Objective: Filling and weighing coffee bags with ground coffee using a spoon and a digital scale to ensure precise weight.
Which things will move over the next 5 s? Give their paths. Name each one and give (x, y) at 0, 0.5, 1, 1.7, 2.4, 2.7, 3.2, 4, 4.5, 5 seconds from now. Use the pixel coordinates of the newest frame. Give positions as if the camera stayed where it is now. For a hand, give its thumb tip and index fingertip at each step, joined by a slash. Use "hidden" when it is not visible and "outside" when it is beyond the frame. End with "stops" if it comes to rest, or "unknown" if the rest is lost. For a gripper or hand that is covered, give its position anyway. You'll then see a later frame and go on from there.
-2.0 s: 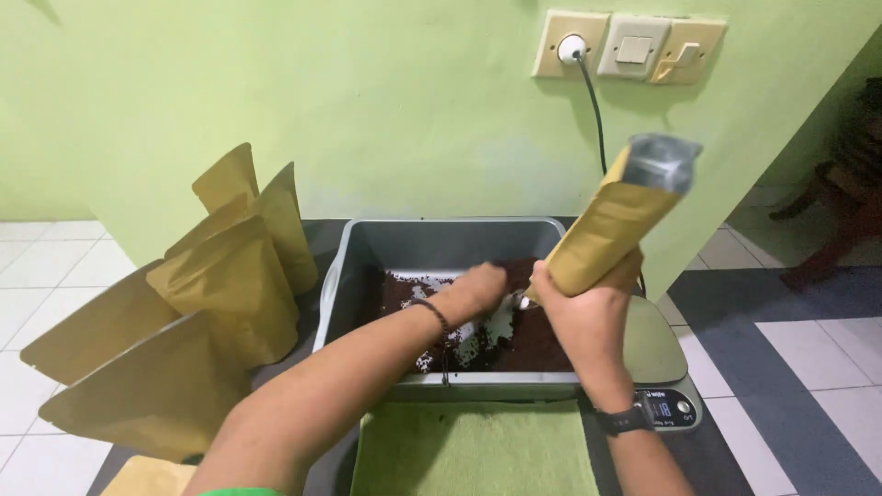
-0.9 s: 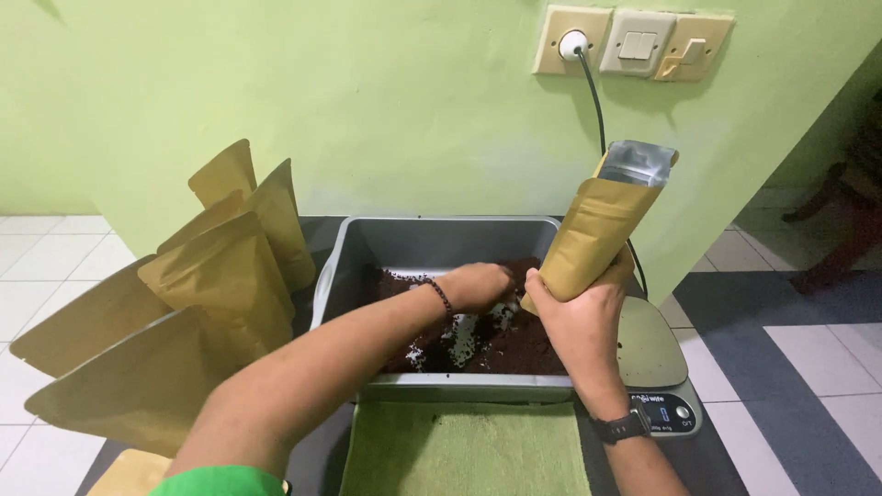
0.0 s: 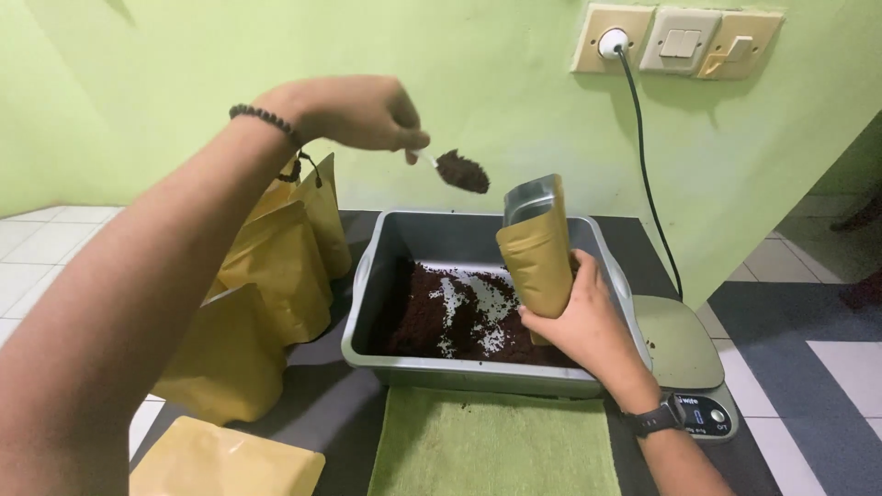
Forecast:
kraft pouch with silver lining: (537, 256) (548, 247) (767, 203) (709, 287) (709, 287) (713, 285) (757, 284) (544, 232) (535, 238) (551, 230)
white plastic spoon: (438, 163) (530, 177) (432, 286) (425, 303) (418, 309) (420, 310) (421, 311) (427, 302) (456, 319) (487, 338)
left hand: (430, 139)/(414, 166) (487, 180)/(512, 176) (409, 286)/(414, 285) (406, 305)/(409, 304) (401, 312)/(404, 307) (402, 313)/(410, 304) (404, 313)/(405, 307) (408, 300)/(399, 310) (446, 279)/(447, 284) (484, 337)/(472, 344)
right hand: (520, 312)/(569, 253) (520, 303)/(578, 250) (687, 259)/(784, 218) (713, 322)/(767, 289) (732, 321)/(767, 292) (652, 323)/(742, 284) (685, 315)/(740, 293) (523, 300)/(573, 242) (522, 304)/(575, 247) (529, 295)/(584, 240)

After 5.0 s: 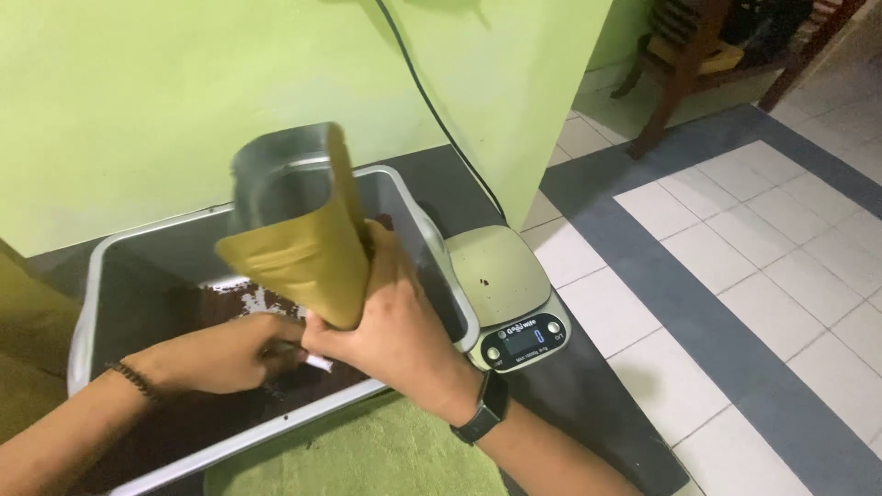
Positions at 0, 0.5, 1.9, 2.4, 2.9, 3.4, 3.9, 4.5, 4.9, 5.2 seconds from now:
kraft pouch with silver lining: (300, 231) (344, 227) (491, 87) (522, 214) (514, 217) (514, 217) (514, 217) (523, 142) (335, 209) (329, 234)
white plastic spoon: (311, 358) (173, 324) (201, 347) (212, 346) (204, 362) (202, 363) (208, 360) (107, 286) (58, 124) (73, 140)
left hand: (306, 359)/(295, 373) (139, 333)/(162, 340) (153, 375)/(176, 355) (178, 372)/(192, 353) (170, 380)/(180, 365) (163, 382)/(175, 366) (174, 379)/(187, 363) (48, 329)/(65, 297) outside/(16, 103) (213, 242)/(238, 229)
right hand: (307, 323)/(356, 224) (308, 311)/(375, 215) (415, 197)/(492, 119) (483, 259)/(520, 214) (593, 234)/(596, 201) (594, 235)/(587, 207) (507, 263)/(563, 202) (476, 227)/(525, 168) (369, 319)/(379, 189) (369, 332)/(362, 194)

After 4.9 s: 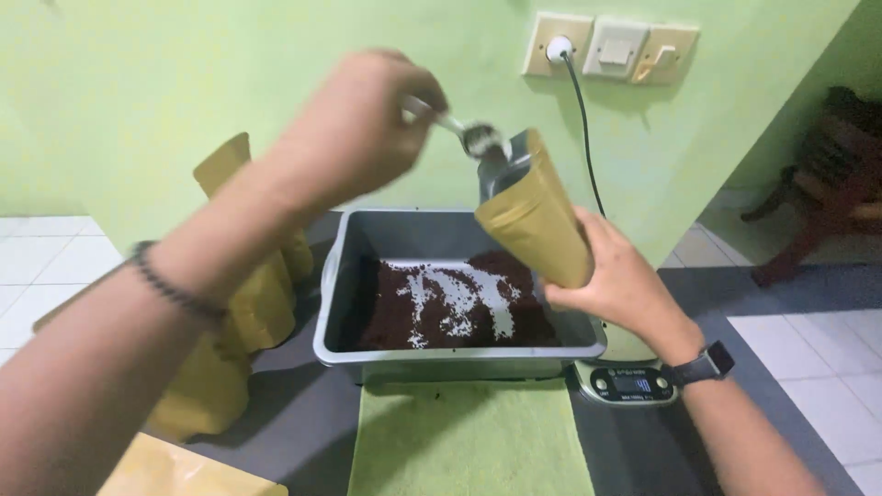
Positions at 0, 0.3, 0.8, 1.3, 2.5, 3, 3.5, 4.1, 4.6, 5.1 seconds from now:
kraft pouch with silver lining: (535, 216) (521, 233) (574, 217) (675, 261) (656, 274) (656, 274) (656, 276) (637, 227) (610, 236) (616, 233)
white plastic spoon: (455, 127) (451, 136) (445, 148) (412, 270) (391, 310) hidden hidden (574, 155) (573, 171) (572, 184)
left hand: (423, 118)/(442, 114) (487, 207)/(494, 205) (402, 143)/(399, 142) (389, 283)/(398, 274) (357, 309)/(363, 307) unknown
right hand: (536, 296)/(567, 211) (528, 309)/(552, 213) (562, 277)/(610, 214) (617, 290)/(677, 277) (722, 300)/(707, 283) (700, 295)/(684, 276) (601, 315)/(690, 277) (616, 282)/(675, 220) (595, 292)/(657, 221) (597, 293)/(663, 221)

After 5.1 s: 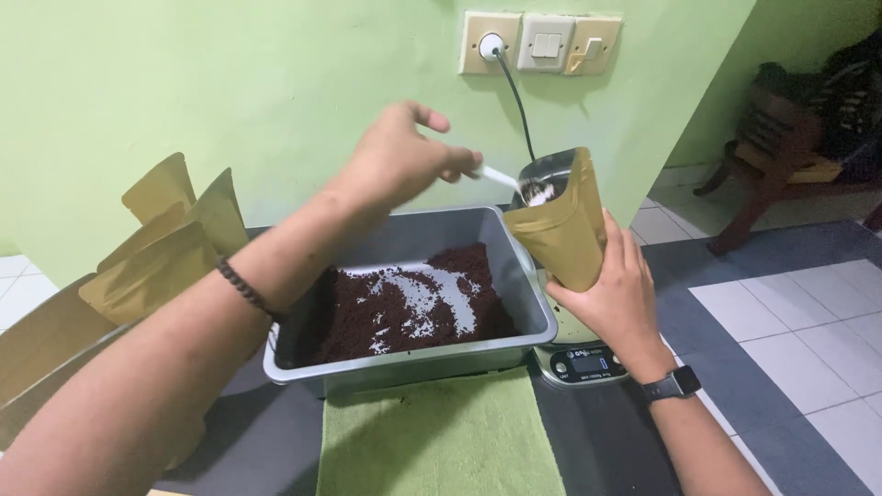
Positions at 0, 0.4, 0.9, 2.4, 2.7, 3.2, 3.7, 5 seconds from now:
kraft pouch with silver lining: (562, 225) (579, 221) (607, 247) (583, 251) (584, 260) (665, 285) (440, 388) (438, 383)
white plastic spoon: (507, 180) (449, 156) (373, 274) (279, 366) (316, 353) stops
left hand: (471, 163)/(446, 136) (409, 137)/(374, 114) (354, 292)/(340, 264) (228, 370)/(215, 375) (249, 359)/(220, 352) outside/(369, 462) (386, 438)/(376, 448) (385, 437)/(373, 444)
right hand: (550, 285)/(603, 208) (556, 273)/(614, 219) (558, 277)/(594, 255) (618, 267)/(606, 253) (599, 278)/(603, 264) (678, 328)/(684, 309) (473, 405)/(474, 397) (466, 426)/(456, 396)

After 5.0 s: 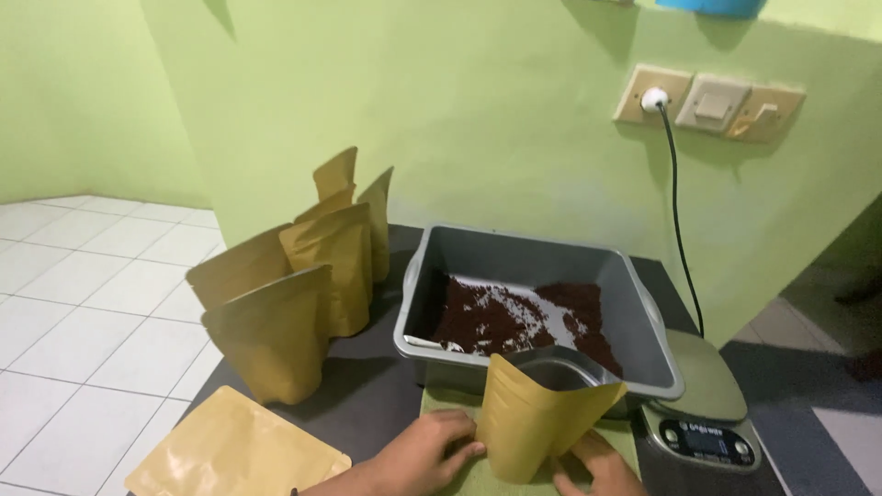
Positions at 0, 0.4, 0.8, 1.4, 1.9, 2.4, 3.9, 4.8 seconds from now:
kraft pouch with silver lining: (540, 412) (543, 409) (573, 414) (553, 403) (552, 401) (546, 409) stops
left hand: (486, 446)/(472, 449) (486, 444)/(465, 455) (488, 442)/(486, 439) (484, 441)/(479, 444) (486, 443)/(477, 446) (490, 446)/(480, 449) (488, 446)/(479, 448) (494, 467)/(476, 414)
right hand: (555, 467)/(548, 433) (555, 469)/(549, 447) (565, 469)/(563, 444) (561, 460)/(559, 441) (558, 467)/(555, 448) (560, 460)/(557, 447) (557, 459)/(553, 443) (574, 458)/(590, 393)

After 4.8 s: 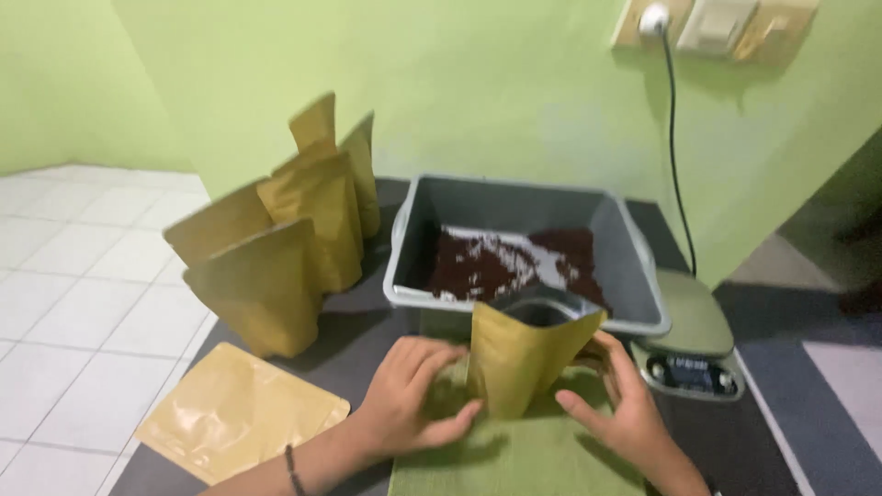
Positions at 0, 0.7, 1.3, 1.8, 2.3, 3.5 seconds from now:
kraft pouch with silver lining: (526, 351) (550, 421) (552, 458) (555, 465) (515, 469) (342, 293)
left hand: (480, 407)/(461, 359) (566, 384)/(544, 376) (550, 425)/(531, 425) (541, 444)/(498, 439) (476, 469)/(446, 462) (363, 336)/(331, 309)
right hand: (560, 395)/(577, 334) (584, 379)/(582, 378) (597, 425)/(593, 422) (576, 450)/(572, 453) (558, 447)/(559, 471) (387, 465)/(386, 448)

